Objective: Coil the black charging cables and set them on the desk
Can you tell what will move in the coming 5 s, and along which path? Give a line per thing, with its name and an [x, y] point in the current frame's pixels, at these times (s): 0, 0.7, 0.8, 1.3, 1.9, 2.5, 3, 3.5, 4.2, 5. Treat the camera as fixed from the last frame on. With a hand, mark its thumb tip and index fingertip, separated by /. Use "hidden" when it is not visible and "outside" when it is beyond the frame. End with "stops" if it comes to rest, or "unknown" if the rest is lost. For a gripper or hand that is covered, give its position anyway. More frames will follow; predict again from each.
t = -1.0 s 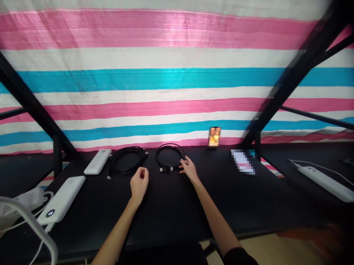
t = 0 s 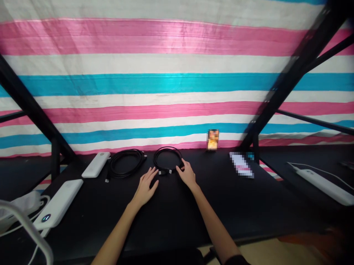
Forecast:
black charging cable: [168, 160] [168, 160] [168, 160] [169, 167] [167, 174] [168, 181] [168, 183] [163, 175] [166, 167] [168, 166]
left hand: [157, 180]/[158, 170] [160, 171]/[157, 162] [157, 167]/[154, 160] [156, 171]/[153, 165] [153, 172]/[154, 167] [157, 172]/[161, 166] [158, 167]/[160, 163] [148, 161]/[148, 160] [156, 163]/[156, 163] [165, 167]/[160, 165]
right hand: [178, 166]/[181, 159] [177, 167]/[177, 163] [178, 166]/[177, 166] [180, 166]/[185, 161] [180, 169]/[177, 167] [174, 167]/[175, 159] [176, 166]/[173, 162] [170, 169]/[171, 177] [177, 164]/[177, 170] [179, 163]/[180, 168]

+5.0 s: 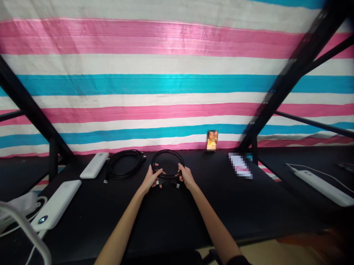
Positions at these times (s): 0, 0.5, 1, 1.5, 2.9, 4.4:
left hand: [164, 168]/[159, 165] [162, 167]/[157, 165] [160, 168]/[156, 164] [156, 167]/[153, 162] [162, 175]/[163, 173] [160, 170]/[161, 172]
right hand: [179, 164]/[179, 169] [176, 164]/[177, 169] [176, 166]/[175, 171] [177, 166]/[174, 168] [180, 166]/[182, 161] [179, 166]/[178, 167]

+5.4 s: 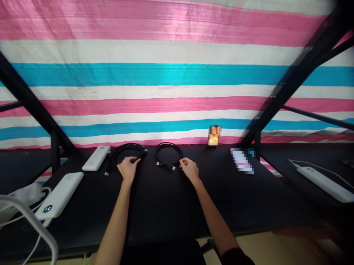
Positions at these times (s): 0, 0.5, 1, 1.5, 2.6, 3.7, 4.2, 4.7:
black charging cable: [127, 156] [128, 156] [127, 155] [127, 157] [119, 151] [140, 213] [132, 209] outside
left hand: [138, 158]/[136, 158] [139, 160]/[138, 160] [137, 157]/[135, 158] [139, 159]/[137, 159] [124, 153]/[127, 155] [155, 256]/[150, 239] [125, 209]/[118, 196] outside/[117, 264]
right hand: [181, 161]/[180, 162] [181, 161]/[180, 163] [181, 161]/[180, 163] [181, 161]/[180, 163] [181, 161]/[180, 163] [156, 194]/[158, 185] [147, 201]/[147, 205] [186, 255]/[170, 243]

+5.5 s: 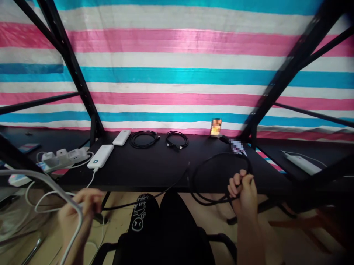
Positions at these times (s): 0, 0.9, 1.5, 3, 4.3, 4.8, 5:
black charging cable: [210, 183] [210, 176] [184, 183] [161, 181] [191, 169] [191, 175] [192, 177]
right hand: [248, 171]/[241, 175] [249, 163]/[242, 169] [208, 169]/[201, 178] [182, 169]/[179, 177] [223, 158]/[215, 158] [222, 159]/[212, 160] [218, 158]/[209, 160]

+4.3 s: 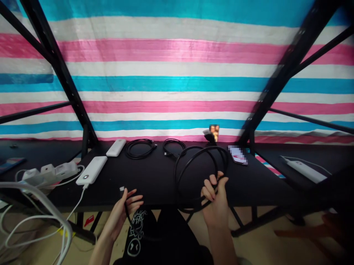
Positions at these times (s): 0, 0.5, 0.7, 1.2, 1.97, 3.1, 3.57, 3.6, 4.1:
black charging cable: [191, 184] [191, 192] [192, 193] [176, 186] [170, 193] [176, 185] [181, 189] [181, 189] [168, 188]
left hand: [131, 190]/[137, 189] [141, 200]/[143, 200] [134, 210]/[135, 205] [140, 193]/[148, 207] [136, 189]/[138, 185] [62, 194]/[71, 193] [69, 190]/[75, 190] [72, 188]/[78, 189] [98, 179]/[101, 178]
right hand: [225, 174]/[216, 173] [224, 175]/[213, 175] [220, 173]/[210, 175] [204, 174]/[196, 173] [194, 177]/[186, 177] [256, 185]/[254, 186] [259, 186]/[257, 186] [256, 185]/[254, 185] [211, 176]/[207, 179]

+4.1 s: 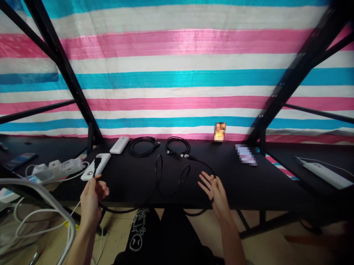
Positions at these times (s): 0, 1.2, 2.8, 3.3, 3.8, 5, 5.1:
black charging cable: [169, 188] [158, 195] [172, 202] [171, 203] [172, 201] [174, 224] [166, 224]
left hand: [98, 177]/[102, 176] [142, 184]/[145, 183] [148, 199]/[145, 201] [140, 199]/[140, 198] [137, 187]/[140, 189] [155, 210]/[147, 228] [158, 203]/[148, 224]
right hand: [215, 177]/[210, 180] [181, 181]/[179, 175] [191, 190]/[186, 175] [193, 188]/[189, 203] [208, 183]/[195, 188] [194, 186]/[179, 193] [177, 195]/[164, 210]

